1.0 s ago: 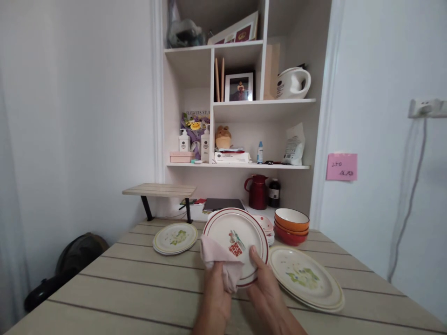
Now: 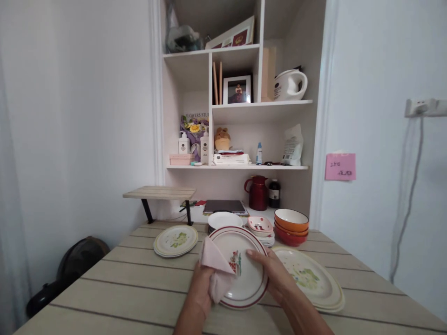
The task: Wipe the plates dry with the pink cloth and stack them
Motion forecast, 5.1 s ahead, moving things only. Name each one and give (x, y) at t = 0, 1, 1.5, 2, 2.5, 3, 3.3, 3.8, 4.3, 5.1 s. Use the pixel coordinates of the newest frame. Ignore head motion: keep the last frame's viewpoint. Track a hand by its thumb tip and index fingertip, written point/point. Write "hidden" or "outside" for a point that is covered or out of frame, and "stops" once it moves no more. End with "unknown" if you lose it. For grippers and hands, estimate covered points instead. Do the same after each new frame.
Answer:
red-rimmed white plate: (237, 265) (230, 260) (234, 268) (232, 250) (228, 251) (227, 251) (224, 253) (236, 266) (232, 253) (232, 260)
left hand: (224, 261)/(221, 247) (217, 257)/(211, 245) (219, 256)/(216, 247) (226, 259)/(226, 252) (223, 262)/(223, 255) (221, 263)/(220, 256) (220, 264)/(215, 254) (224, 266)/(220, 248) (223, 259)/(223, 254) (219, 259)/(214, 247)
right hand: (248, 251)/(242, 242) (246, 249)/(244, 236) (246, 251)/(244, 239) (244, 250)/(242, 243) (240, 251)/(230, 252) (236, 262)/(232, 257) (239, 253)/(240, 249) (249, 255)/(245, 240) (243, 253)/(246, 245) (241, 257)/(236, 253)

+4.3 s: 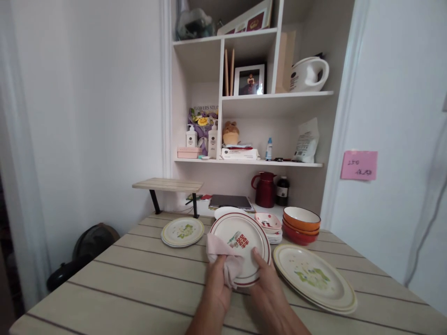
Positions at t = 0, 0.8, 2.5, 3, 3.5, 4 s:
red-rimmed white plate: (239, 247) (239, 253) (246, 253) (239, 251) (241, 256) (241, 251)
pink cloth: (225, 257) (222, 256) (218, 261) (214, 256) (213, 254) (217, 258)
left hand: (230, 251)/(230, 246) (226, 251)/(221, 239) (216, 242)/(222, 240) (222, 243)/(220, 237) (223, 243)/(220, 237) (225, 245)/(225, 243)
right hand: (250, 247)/(253, 239) (248, 251)/(243, 247) (257, 248)/(257, 242) (252, 246)/(253, 238) (255, 245)/(253, 233) (256, 247)/(262, 238)

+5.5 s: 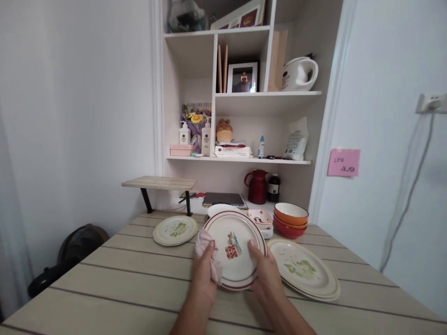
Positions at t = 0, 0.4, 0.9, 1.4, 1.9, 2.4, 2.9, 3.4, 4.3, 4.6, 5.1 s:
red-rimmed white plate: (234, 248) (228, 242) (236, 265) (234, 256) (234, 246) (234, 263) (234, 258) (232, 244) (230, 249) (231, 249) (228, 253)
right hand: (248, 240)/(251, 233) (241, 241)/(240, 233) (247, 242)/(242, 232) (249, 240)/(248, 233) (249, 240)/(254, 232) (248, 243)/(246, 228) (246, 242)/(250, 229) (243, 242)/(245, 233) (240, 246)/(231, 244) (240, 247)/(231, 245) (253, 236)/(255, 224)

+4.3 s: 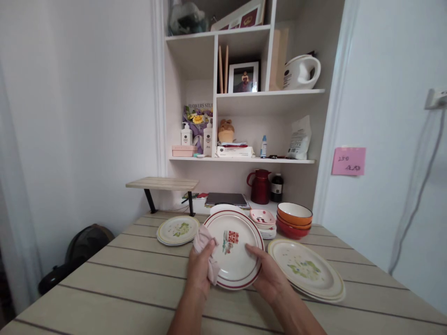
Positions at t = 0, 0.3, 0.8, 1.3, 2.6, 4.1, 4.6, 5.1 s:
red-rimmed white plate: (233, 248) (233, 248) (230, 253) (245, 265) (236, 254) (231, 257) (229, 258) (224, 259)
pink cloth: (206, 251) (207, 251) (203, 250) (216, 252) (208, 249) hidden (235, 271) (238, 279)
left hand: (216, 241)/(211, 235) (217, 242)/(212, 235) (215, 242)/(210, 236) (227, 250)/(222, 236) (216, 244)/(213, 234) unknown
right hand: (242, 246)/(234, 244) (243, 246)/(234, 245) (255, 236)/(258, 224) (253, 247)/(245, 235) (249, 240)/(242, 236) (246, 248)/(236, 249) (245, 247)/(230, 248) (243, 246)/(227, 250)

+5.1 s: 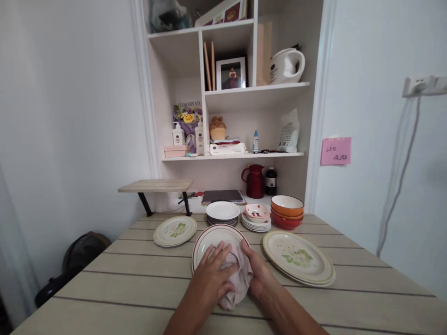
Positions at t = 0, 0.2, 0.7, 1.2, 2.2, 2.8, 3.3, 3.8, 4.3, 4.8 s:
red-rimmed white plate: (221, 256) (223, 260) (224, 258) (223, 259) (221, 260) (230, 250) (221, 260) (231, 248) (218, 260) (231, 246)
pink cloth: (235, 274) (234, 267) (227, 256) (232, 253) (229, 257) (226, 259) (228, 258) (223, 255) (229, 256) (231, 256)
left hand: (228, 291)/(240, 269) (234, 277)/(241, 258) (221, 259)/(225, 249) (227, 254)/(236, 239) (230, 259)/(234, 238) (225, 262)/(227, 249) (224, 259)/(230, 239) (223, 260)/(226, 244) (228, 260)/(233, 239) (224, 262)/(229, 244)
right hand: (238, 242)/(224, 247) (238, 241)/(226, 245) (239, 239)/(225, 240) (239, 240)/(227, 241) (237, 242)/(226, 242) (246, 237)/(230, 239) (236, 241)/(225, 241) (247, 234)/(232, 234) (235, 242)/(225, 243) (247, 235)/(232, 236)

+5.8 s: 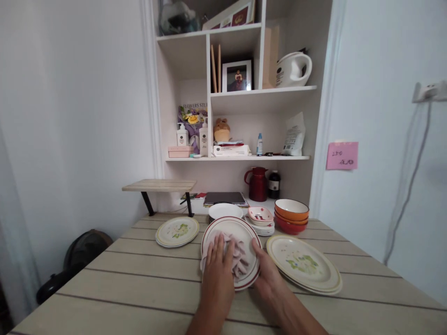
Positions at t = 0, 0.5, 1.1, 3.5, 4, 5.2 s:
red-rimmed white plate: (231, 252) (233, 248) (229, 252) (242, 244) (249, 239) (253, 241)
pink cloth: (230, 257) (239, 263) (220, 248) (230, 254) (237, 245) (224, 282)
left hand: (221, 265)/(233, 242) (243, 272)/(247, 256) (230, 258)/(228, 238) (220, 258)/(210, 230) (200, 246)/(204, 231) (208, 266)/(208, 247)
right hand: (248, 240)/(233, 239) (250, 238)/(238, 240) (246, 239)/(231, 238) (258, 238)/(248, 237) (263, 239)/(256, 235) (269, 235)/(264, 232)

